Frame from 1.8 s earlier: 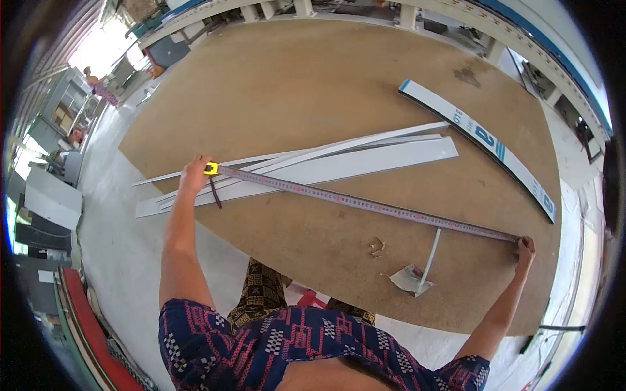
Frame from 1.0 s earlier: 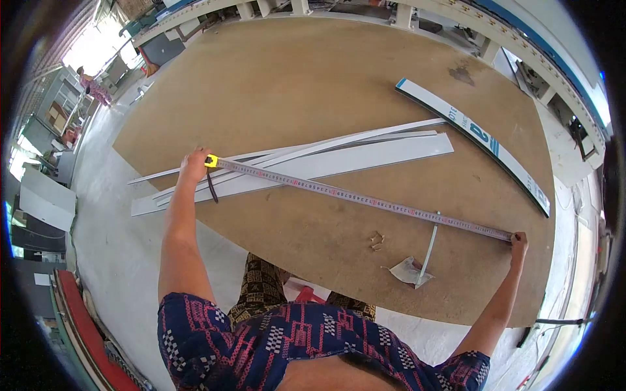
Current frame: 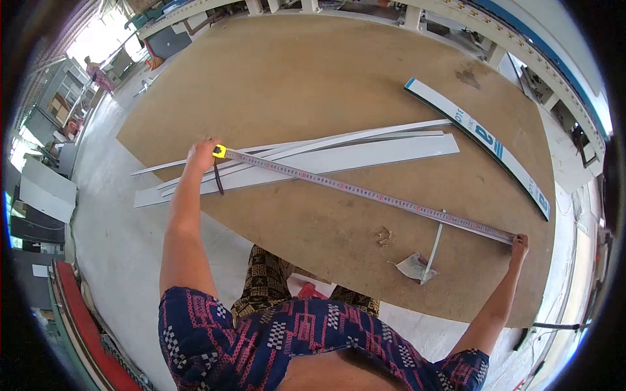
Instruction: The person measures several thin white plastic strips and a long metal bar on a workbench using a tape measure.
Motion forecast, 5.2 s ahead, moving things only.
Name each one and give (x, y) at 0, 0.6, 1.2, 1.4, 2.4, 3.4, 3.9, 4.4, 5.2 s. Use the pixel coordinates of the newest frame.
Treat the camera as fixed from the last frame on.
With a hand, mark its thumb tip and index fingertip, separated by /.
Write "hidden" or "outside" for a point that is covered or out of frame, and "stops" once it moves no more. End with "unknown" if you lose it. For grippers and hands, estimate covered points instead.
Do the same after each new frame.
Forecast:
yellow tape measure: (219, 152) (215, 156) (209, 175) (216, 188) (308, 272) (243, 272) (242, 266) (243, 266) (254, 265)
thin white plastic strip: hidden (353, 193) (353, 193) (353, 193) (353, 193) (386, 188) (385, 182) (369, 187) (381, 186)
left hand: (210, 153)/(217, 144) (208, 157)/(215, 147) (209, 179)/(213, 162) (217, 194)/(221, 173) (305, 281)/(306, 258) (253, 284)/(247, 267) (251, 279)/(245, 262) (252, 279)/(243, 260) (263, 281)/(259, 263)
right hand: (515, 237)/(517, 234) (517, 238)/(518, 234) (512, 224)/(512, 221) (493, 222)/(494, 217) (319, 276)/(331, 265) (424, 219)/(423, 204) (422, 210)/(424, 204) (407, 220)/(413, 219) (432, 218)/(436, 214)

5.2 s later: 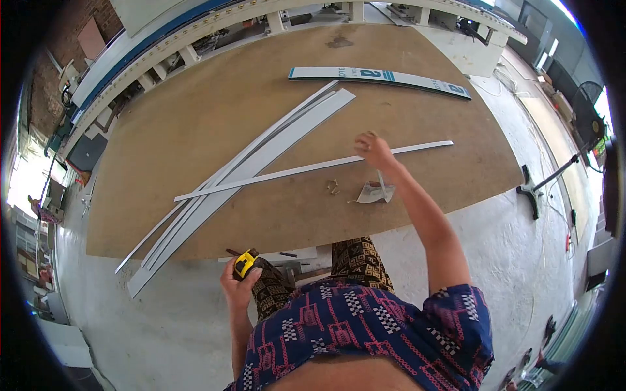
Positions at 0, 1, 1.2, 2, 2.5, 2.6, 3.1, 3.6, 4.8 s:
yellow tape measure: (245, 263) (294, 251) (297, 250) (296, 226) (262, 196) (263, 190) (275, 172) stops
left hand: (258, 271)/(247, 261) (299, 260)/(288, 240) (300, 260)/(291, 239) (294, 239)/(288, 216) (254, 212)/(252, 189) (255, 207)/(254, 186) (268, 188)/(268, 166) stops
right hand: (355, 149)/(357, 145) (307, 240)/(308, 242) (309, 240)/(313, 243) (359, 201)/(361, 200) (458, 138)/(457, 140) (460, 137)/(459, 140) (453, 140)/(454, 142) stops

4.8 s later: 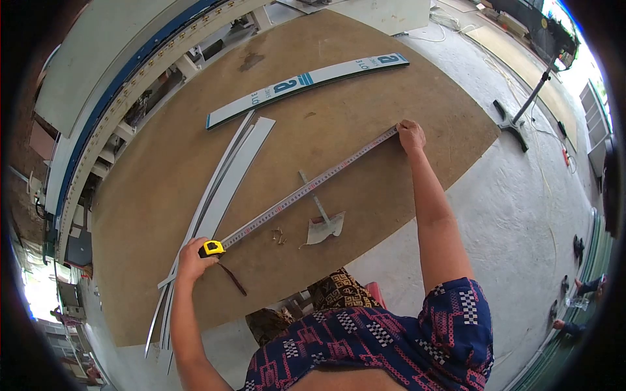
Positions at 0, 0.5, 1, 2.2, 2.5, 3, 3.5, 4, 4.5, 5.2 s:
yellow tape measure: (211, 249) (181, 265) (147, 285) (142, 297) (143, 294) (147, 276) (229, 259) (255, 271) (234, 288) (227, 286)
left hand: (216, 263)/(208, 243) (187, 278)/(178, 258) (155, 291)/(147, 277) (147, 300)/(144, 291) (149, 298)/(146, 289) (155, 284)/(146, 274) (236, 269)/(224, 252) (265, 281)/(248, 265) (245, 294)/(231, 283) (233, 289)/(221, 284)
right hand: (399, 124)/(401, 126) (398, 126)/(400, 127) (402, 120)/(406, 123) (410, 117)/(413, 122) (411, 121)/(410, 123) (403, 121)/(402, 124) (381, 122)/(379, 125) (271, 253)/(272, 251) (273, 251)/(273, 243) (281, 219)/(270, 210)

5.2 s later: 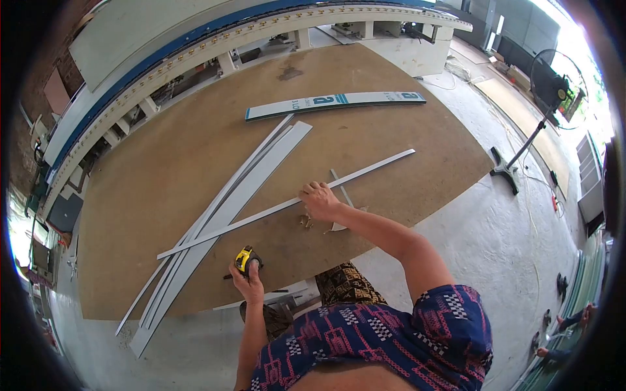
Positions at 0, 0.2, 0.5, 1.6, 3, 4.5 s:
yellow tape measure: (246, 260) (246, 259) (246, 261) (245, 260) (243, 258) (326, 239)
thin white plastic strip: (290, 203) (290, 203) (296, 192) (345, 121) stops
left hand: (254, 263)/(238, 259) (253, 262)/(239, 259) (251, 264)/(239, 260) (252, 259)/(239, 259) (246, 258)/(239, 257) (203, 216)/(199, 210)
right hand: (310, 206)/(301, 197) (309, 203)/(300, 195) (317, 191)/(306, 182) (322, 191)/(315, 175) (315, 236)/(313, 211) (320, 243)/(323, 234)

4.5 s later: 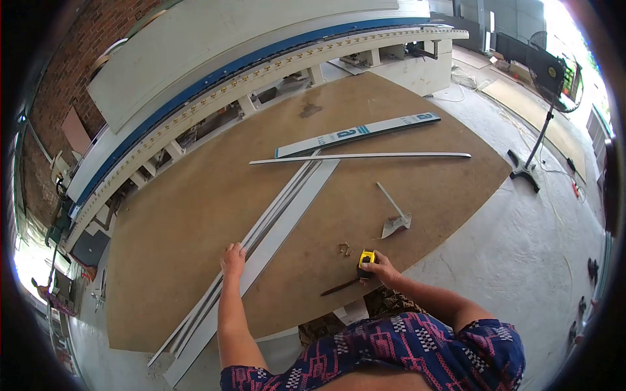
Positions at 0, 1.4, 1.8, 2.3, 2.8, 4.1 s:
yellow tape measure: (367, 262) (367, 262) (367, 263) (364, 266) (364, 267) (350, 268)
thin white plastic strip: (245, 243) (194, 182) (232, 208) (304, 224) (317, 219) (327, 216)
left hand: (244, 251)/(240, 246) (197, 190)/(192, 185) (235, 220)/(231, 213) (309, 232)/(303, 224) (325, 223)/(321, 216) (359, 291)/(339, 266)
right hand: (363, 266)/(364, 258) (363, 266)/(365, 257) (363, 264)/(363, 258) (359, 271)/(361, 261) (359, 272)/(360, 262) (343, 276)/(349, 260)

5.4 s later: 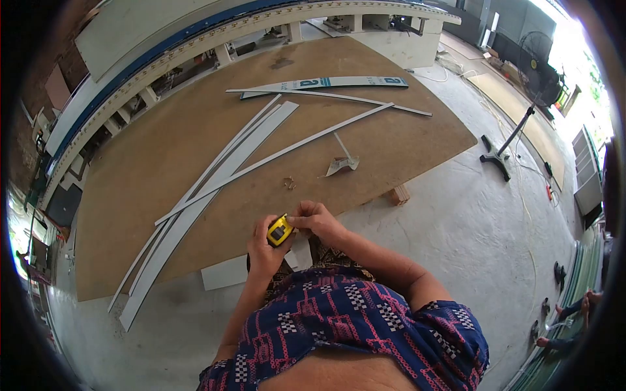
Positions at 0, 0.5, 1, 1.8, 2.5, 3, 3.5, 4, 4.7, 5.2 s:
yellow tape measure: (280, 231) (274, 228) (253, 226) (223, 187) (227, 177) (227, 177) (223, 180) (185, 211) (143, 230) (142, 226)
left hand: (291, 235)/(276, 218) (285, 235)/(272, 218) (258, 239)/(249, 222) (216, 221)/(210, 202) (220, 208)/(215, 192) (220, 209)/(215, 191) (218, 208)/(214, 192) (189, 222)/(184, 209) (144, 245)/(141, 234) (142, 241)/(141, 233)
right hand: (289, 218)/(297, 222) (306, 195)/(313, 199) (349, 154)/(353, 156) (401, 101)/(403, 107) (398, 104)/(402, 108) (398, 105)/(401, 108) (401, 107)/(400, 107) (402, 107)/(403, 109) (409, 111)/(412, 108) (405, 108)/(408, 110)

